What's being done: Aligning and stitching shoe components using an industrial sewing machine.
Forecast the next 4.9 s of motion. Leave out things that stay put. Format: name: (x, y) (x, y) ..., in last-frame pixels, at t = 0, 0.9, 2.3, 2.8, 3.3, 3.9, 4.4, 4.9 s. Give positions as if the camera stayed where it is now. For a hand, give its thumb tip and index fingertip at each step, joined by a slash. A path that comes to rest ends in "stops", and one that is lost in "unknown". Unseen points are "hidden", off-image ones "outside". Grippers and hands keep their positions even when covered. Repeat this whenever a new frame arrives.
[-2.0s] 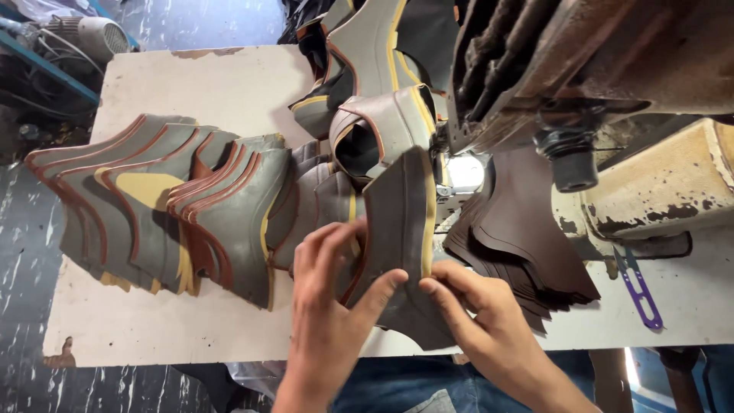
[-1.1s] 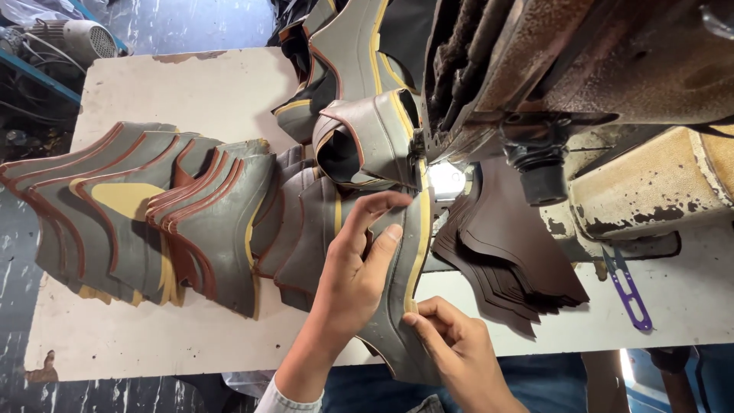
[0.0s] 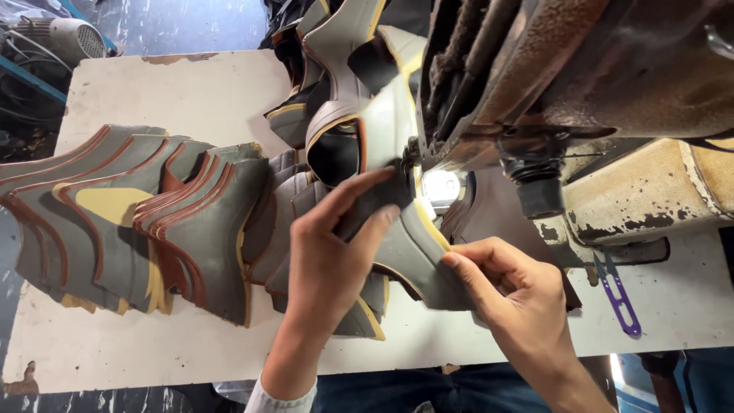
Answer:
grey shoe upper panel: (396, 218) (376, 127) (366, 53) stops
grey shoe upper panel: (292, 229) (292, 229) (385, 292) (389, 293) (395, 291) (398, 255) (402, 217) (377, 169)
left hand: (390, 220)/(391, 175) (396, 207)/(394, 186) (363, 284)/(365, 255) (392, 271)/(407, 222) (395, 236)/(406, 208) (403, 268)/(399, 204) (390, 200)/(337, 135) (404, 237)/(399, 204)
right hand: (452, 267)/(445, 264) (420, 242)/(416, 247) (426, 316)/(411, 309) (435, 350)/(415, 327) (421, 333)/(411, 338) (439, 279)/(426, 283) (453, 266)/(442, 261) (420, 259)/(413, 260)

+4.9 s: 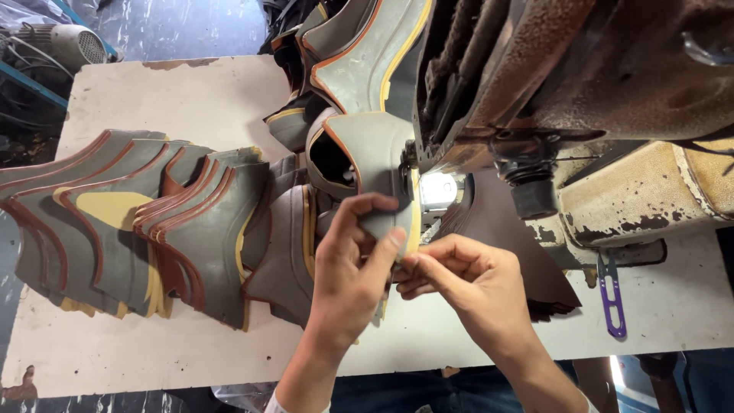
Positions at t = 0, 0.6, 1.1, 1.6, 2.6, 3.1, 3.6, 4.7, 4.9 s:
grey shoe upper panel: (373, 172) (362, 132) (358, 144) stops
grey shoe upper panel: (287, 252) (287, 252) (277, 279) (286, 306) (399, 322) (403, 356) (397, 299) (394, 241) (399, 233)
brown leather lining piece: (493, 224) (500, 231) (489, 251) (467, 279) (417, 333) hidden hidden hidden hidden
left hand: (399, 241)/(394, 207) (397, 186)/(375, 142) (284, 304)/(269, 288) (283, 296)/(282, 293) (325, 304)/(357, 269) (389, 292)/(406, 275) (405, 243)/(409, 217) (406, 249)/(394, 180) (396, 222)/(392, 173)
right hand: (416, 262)/(408, 263) (512, 237)/(531, 224) (527, 269)/(522, 248) (511, 293)/(504, 277) (427, 343)/(433, 358) (435, 365)/(423, 349) (412, 328)/(404, 333) (438, 263)/(426, 265) (444, 265)/(437, 265)

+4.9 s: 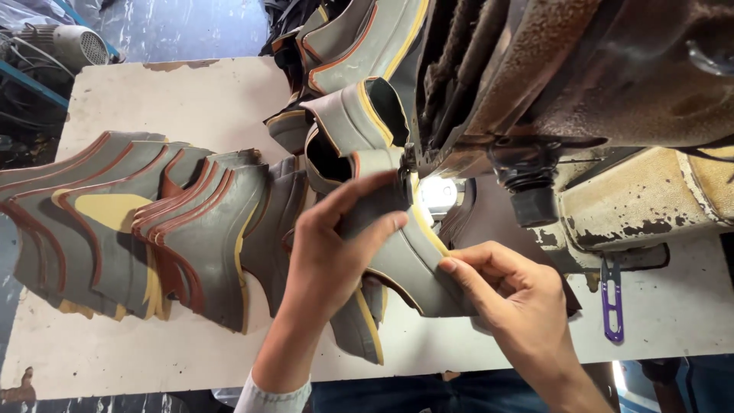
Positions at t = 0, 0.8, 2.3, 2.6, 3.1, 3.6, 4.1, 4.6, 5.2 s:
grey shoe upper panel: (404, 239) (380, 141) (360, 138) stops
grey shoe upper panel: (359, 327) (359, 327) (364, 254) (379, 260) (380, 292) (208, 271) (192, 281) (219, 260) (198, 261)
small stack of grey panels: hidden hidden (295, 264) (295, 264) (295, 264) (295, 264) (295, 264) (295, 264) (308, 252)
left hand: (400, 227)/(396, 177) (399, 223)/(394, 197) (389, 241)/(319, 206) (398, 264)/(342, 225) (395, 306)/(356, 263) (236, 306)/(163, 237) (277, 243)/(238, 210) (280, 235)/(194, 163) (217, 257)/(147, 202)
right hand: (449, 271)/(443, 271) (420, 257)/(409, 255) (498, 319)/(515, 253) (501, 316)/(520, 252) (501, 315)/(519, 251) (504, 313)/(523, 248) (490, 323)/(510, 258) (476, 324)/(511, 263) (327, 312)/(323, 244)

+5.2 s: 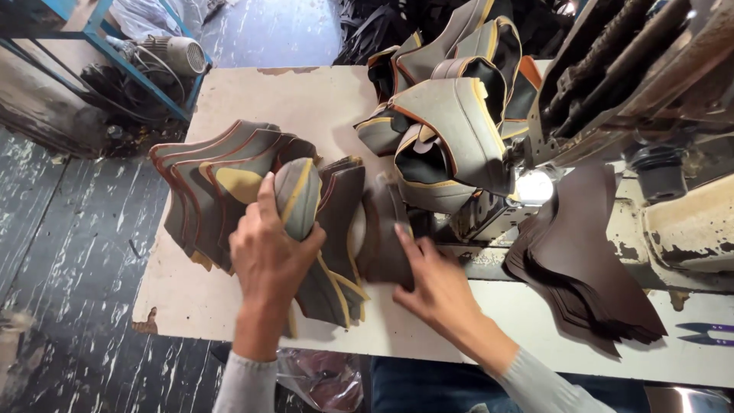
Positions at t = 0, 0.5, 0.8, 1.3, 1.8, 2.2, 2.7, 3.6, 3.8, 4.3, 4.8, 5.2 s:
grey shoe upper panel: (300, 229) (296, 240) (211, 225) (334, 247) (337, 251) (409, 256) (514, 354) (482, 291) (480, 283) (486, 266) (503, 224) (476, 183)
small stack of grey panels: (387, 235) (441, 299) (317, 226) (300, 207) (300, 207) hidden hidden hidden hidden hidden hidden hidden
brown leather lining piece: (585, 250) (585, 250) (585, 250) (585, 250) (584, 249) (615, 288) (586, 330) hidden hidden hidden hidden hidden
left hand: (312, 230)/(266, 175) (302, 220)/(267, 197) (223, 219)/(163, 186) (348, 249)/(301, 217) (350, 270)/(306, 239) (416, 314)/(414, 313) (514, 336)/(524, 331) (506, 259)/(518, 224) (502, 243)/(512, 207) (506, 213)/(508, 177) (509, 207)/(506, 168) (507, 241)/(495, 195)
right hand: (400, 293)/(400, 230) (456, 383)/(466, 301) (327, 297)/(334, 228) (532, 275)/(516, 259) (605, 250)/(614, 255) (634, 295)/(624, 282) (583, 387)/(557, 376) (496, 338)/(479, 339) (497, 330)/(480, 327) (518, 291)/(502, 291) (547, 254)/(538, 243) (521, 266)/(509, 265)

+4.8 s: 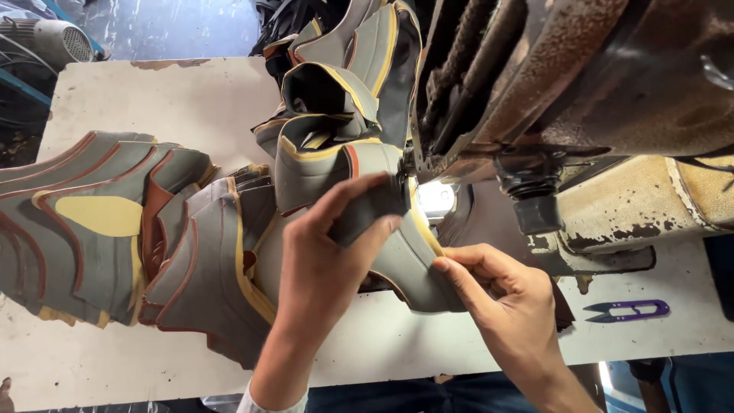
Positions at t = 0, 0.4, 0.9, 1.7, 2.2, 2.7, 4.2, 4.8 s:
grey shoe upper panel: (401, 239) (371, 195) (362, 126) (346, 124) stops
grey shoe upper panel: (212, 281) (212, 281) (212, 281) (204, 294) (243, 301) (396, 308) (390, 302) (399, 258)
brown leather lining piece: (493, 229) (493, 229) (493, 229) (482, 280) (444, 295) (440, 320) hidden hidden
left hand: (392, 229)/(388, 183) (395, 265)/(379, 214) (395, 208)/(387, 191) (226, 311)/(224, 310) (255, 329)/(231, 325) (393, 318)/(376, 270) (386, 234)/(393, 205) (392, 243)/(388, 189)
right hand: (442, 272)/(435, 259) (417, 287)/(407, 285) (453, 259)/(441, 247) (519, 284)/(515, 270) (477, 312)/(469, 304) (431, 346)/(413, 336) (415, 340)/(406, 341) (448, 273)/(437, 268)

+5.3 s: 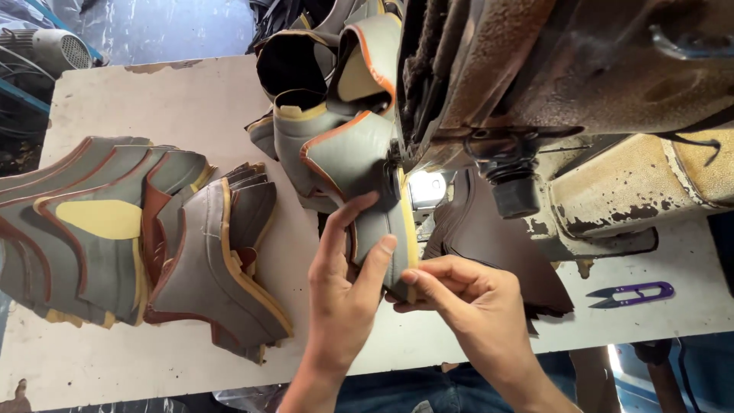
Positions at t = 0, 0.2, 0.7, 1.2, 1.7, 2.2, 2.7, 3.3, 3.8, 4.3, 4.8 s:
grey shoe upper panel: (367, 184) (362, 153) (332, 128) (347, 133) stops
grey shoe upper panel: (206, 270) (206, 270) (206, 270) (202, 281) (209, 294) (370, 280) (388, 320) (381, 300) (385, 274) (378, 225) (368, 184)
brown leather lining piece: (493, 235) (493, 235) (489, 241) (515, 237) (463, 279) (403, 307) hidden hidden hidden hidden hidden
left hand: (390, 246)/(377, 199) (381, 238)/(377, 205) (378, 191)/(361, 168) (215, 284)/(160, 284) (211, 304)/(196, 285) (376, 307)/(349, 268) (379, 278)/(385, 232) (385, 235)/(392, 210) (392, 248)/(383, 188) (366, 205)/(325, 154) (394, 252)/(388, 221)
right hand: (413, 279)/(401, 277) (398, 275)/(389, 277) (505, 247)/(548, 223) (558, 246)/(565, 235) (504, 292)/(502, 275) (404, 322)/(389, 313) (429, 365)/(415, 352) (411, 340)/(404, 347) (430, 291)/(415, 288) (432, 269)/(423, 269) (412, 267)/(402, 273)

